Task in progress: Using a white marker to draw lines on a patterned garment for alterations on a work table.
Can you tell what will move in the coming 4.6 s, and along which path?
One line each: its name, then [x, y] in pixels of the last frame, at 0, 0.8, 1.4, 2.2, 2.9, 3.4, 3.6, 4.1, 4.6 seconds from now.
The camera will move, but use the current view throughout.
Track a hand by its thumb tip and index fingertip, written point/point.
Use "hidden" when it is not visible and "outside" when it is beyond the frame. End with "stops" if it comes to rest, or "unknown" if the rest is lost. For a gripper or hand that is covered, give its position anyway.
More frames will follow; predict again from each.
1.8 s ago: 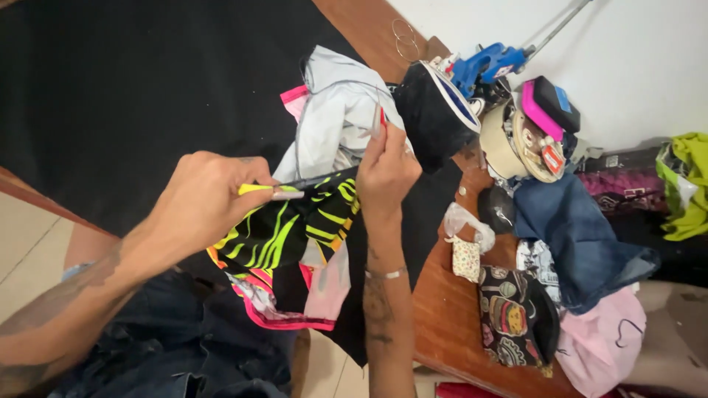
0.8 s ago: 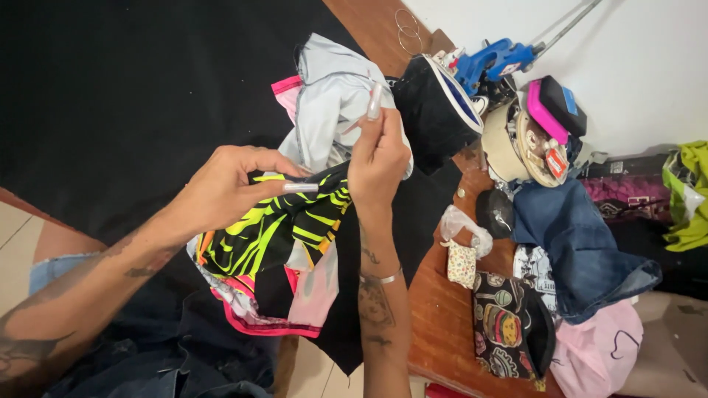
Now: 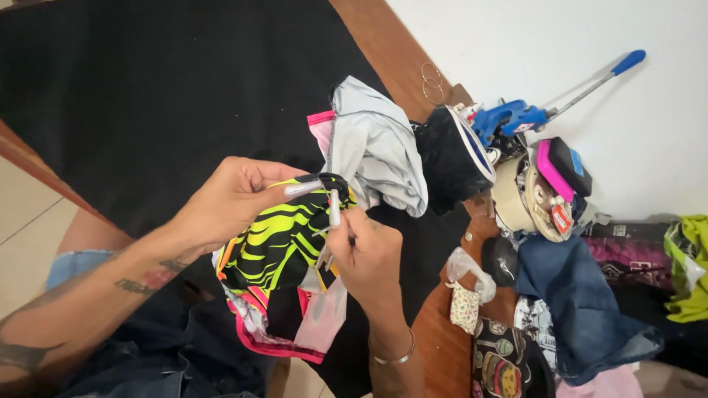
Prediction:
neon patterned garment with grey inside: [301, 218] [302, 220] [315, 229] [336, 237] [333, 242] [303, 224] [302, 224] [301, 227] [294, 234]
red-handled seam ripper: [334, 210] [334, 206] [415, 194] [384, 169] [397, 162] [340, 212] [334, 210] [327, 207] [319, 195]
left hand: [301, 193]/[320, 187] [299, 196]/[322, 186] [291, 208]/[321, 205] [321, 240]/[304, 226] [330, 228]/[340, 224] [303, 193]/[313, 191] [300, 194]/[311, 191] [305, 196]/[316, 190] [297, 205]/[314, 204]
right hand: [340, 218]/[336, 237] [342, 213]/[336, 234] [413, 201]/[395, 212] [387, 185]/[382, 185] [405, 176]/[386, 191] [342, 219]/[337, 253] [340, 217]/[335, 253] [333, 218]/[335, 252] [322, 207]/[313, 245]

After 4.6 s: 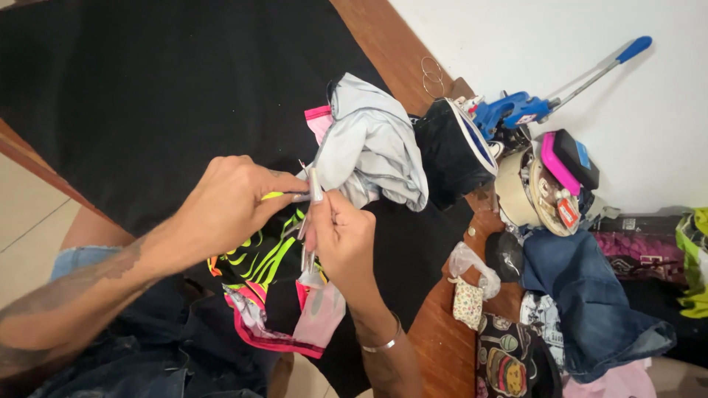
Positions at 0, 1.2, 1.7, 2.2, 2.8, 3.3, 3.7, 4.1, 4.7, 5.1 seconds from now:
neon patterned garment with grey inside: [290, 224] [325, 229] [327, 236] [311, 230] [288, 221] stops
red-handled seam ripper: [313, 185] [377, 163] [409, 162] [373, 166] [321, 198] [318, 202] [314, 202] [315, 200] [317, 201] [310, 198]
left hand: [293, 195]/[309, 195] [321, 241]/[302, 225] [307, 219]/[328, 205] [302, 203]/[303, 201] [289, 187]/[288, 184] stops
right hand: [316, 196]/[308, 235] [379, 177]/[373, 179] [415, 173]/[401, 176] [379, 174]/[373, 205] [324, 207]/[328, 245] [322, 208]/[330, 245] [321, 208]/[329, 247] [322, 207]/[329, 246] [324, 208]/[334, 247] [317, 207]/[328, 244]

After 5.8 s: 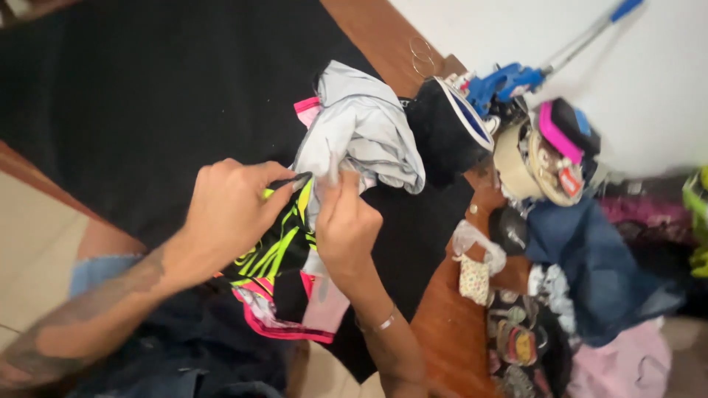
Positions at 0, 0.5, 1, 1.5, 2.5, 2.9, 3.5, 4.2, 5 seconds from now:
neon patterned garment with grey inside: [297, 213] [309, 222] [303, 235] [293, 248] [297, 247] [290, 232] [293, 237] stops
red-handled seam ripper: [333, 168] [375, 193] [428, 205] [376, 194] [375, 192] [286, 254] [277, 255] [288, 251] [337, 172]
left hand: [286, 192]/[288, 179] [281, 201]/[282, 194] [254, 219]/[256, 206] [262, 245]/[254, 231] [263, 238]/[271, 230] [259, 235]/[267, 224] [257, 234]/[259, 227] [252, 239]/[263, 233] [270, 228]/[272, 219]
right hand: [337, 182]/[337, 176] [372, 204]/[376, 200] [425, 218]/[425, 219] [377, 201]/[375, 209] [375, 199]/[378, 203] [292, 260]/[281, 273] [278, 261]/[275, 274] [286, 260]/[280, 278] [342, 184]/[338, 190]

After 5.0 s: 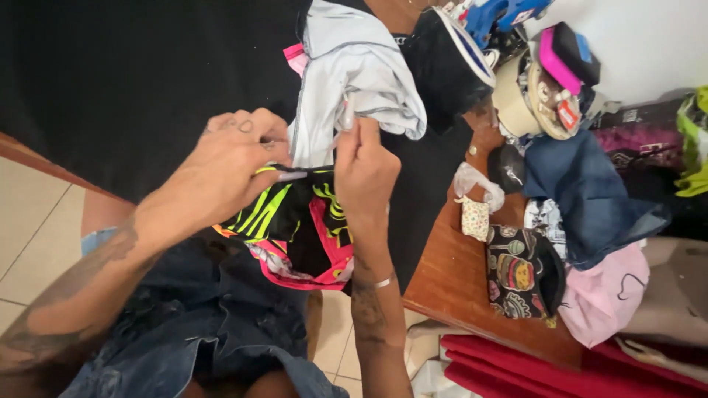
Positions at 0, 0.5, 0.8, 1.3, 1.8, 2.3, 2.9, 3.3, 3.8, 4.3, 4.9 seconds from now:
neon patterned garment with grey inside: [310, 185] [322, 187] [319, 204] [311, 211] [314, 193] [306, 190] [301, 176] [302, 178] [298, 205] [301, 192] [311, 191]
red-handled seam ripper: [347, 113] [365, 104] [355, 133] [324, 144] [351, 114] [369, 144] [300, 202] [291, 200] [332, 151] [360, 111] [367, 93]
left hand: [283, 178]/[284, 169] [307, 191]/[308, 165] [282, 188]/[298, 158] [300, 201]/[298, 188] [295, 199]/[303, 195] [287, 185]/[295, 186] [284, 184]/[291, 187] [280, 190]/[292, 189] [282, 199]/[289, 196] [271, 183]/[262, 182] [302, 181]/[306, 179]
right hand: [355, 125]/[350, 132] [377, 126]/[366, 141] [368, 144]/[355, 176] [334, 163]/[330, 192] [361, 124]/[349, 149] [367, 160]/[360, 167] [304, 210]/[297, 234] [297, 205]/[290, 223] [329, 160]/[331, 149] [361, 125]/[361, 123] [371, 106]/[359, 115]

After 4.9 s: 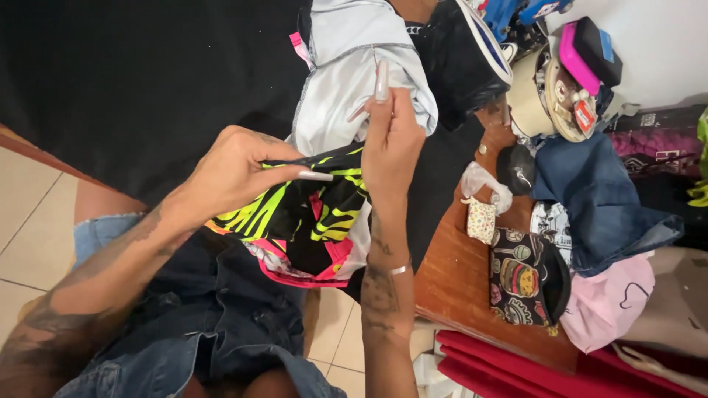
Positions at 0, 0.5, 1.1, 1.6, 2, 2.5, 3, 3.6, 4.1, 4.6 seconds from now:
neon patterned garment with grey inside: [315, 186] [302, 175] [312, 171] [314, 167] [310, 182] [309, 179] [316, 195] [314, 187] [296, 179] [312, 174]
red-handled seam ripper: [381, 84] [341, 173] [296, 181] [298, 176] [370, 145] [359, 107] [355, 102] [339, 97] [328, 169] [303, 183]
left hand: [307, 175]/[311, 173] [290, 163]/[292, 166] [284, 165]/[273, 180] [287, 173]/[274, 185] [282, 171]/[281, 167] [264, 170]/[252, 163] [308, 181]/[314, 152] [300, 171]/[303, 167] [290, 166]/[291, 167] [291, 165]/[289, 169]
right hand: [384, 98]/[370, 107] [335, 184]/[328, 199] [304, 188]/[298, 206] [303, 183]/[295, 203] [369, 158]/[360, 165] [361, 119]/[361, 113] [362, 115]/[355, 116] [344, 108]/[338, 112] [328, 180]/[327, 192] [310, 189]/[309, 208]

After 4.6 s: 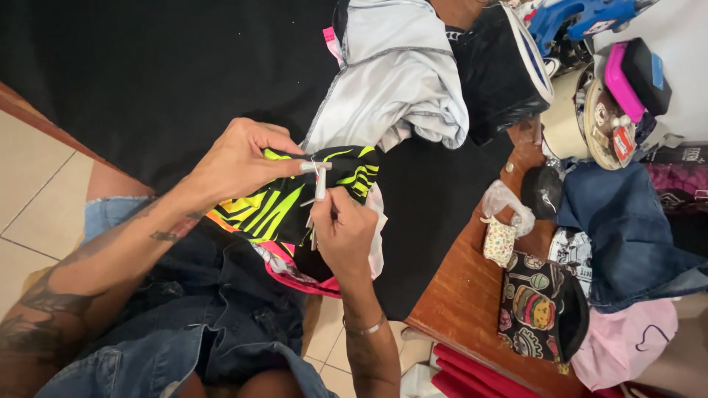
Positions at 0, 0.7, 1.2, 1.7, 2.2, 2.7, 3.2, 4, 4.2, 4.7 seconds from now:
neon patterned garment with grey inside: [330, 177] [335, 171] [321, 179] [315, 196] [322, 206] [324, 192] [317, 184] [329, 177] [329, 173] [318, 207]
red-handled seam ripper: [320, 185] [315, 177] [367, 175] [346, 101] [363, 108] [374, 101] [347, 182] [312, 194] [307, 184] [319, 127]
left hand: [310, 165]/[307, 169] [306, 167]/[313, 167] [297, 164]/[303, 158] [287, 178]/[287, 162] [310, 192]/[308, 146] [320, 169]/[330, 150] [301, 171]/[308, 169] [299, 172]/[308, 173] [295, 177]/[309, 169] [294, 188]/[301, 186]
right hand: [326, 192]/[323, 211] [321, 185]/[317, 198] [361, 187]/[357, 203] [348, 118]/[348, 114] [368, 119]/[361, 117] [383, 113]/[364, 123] [349, 194]/[343, 207] [317, 198]/[317, 214] [315, 190]/[313, 204] [322, 137]/[324, 126]

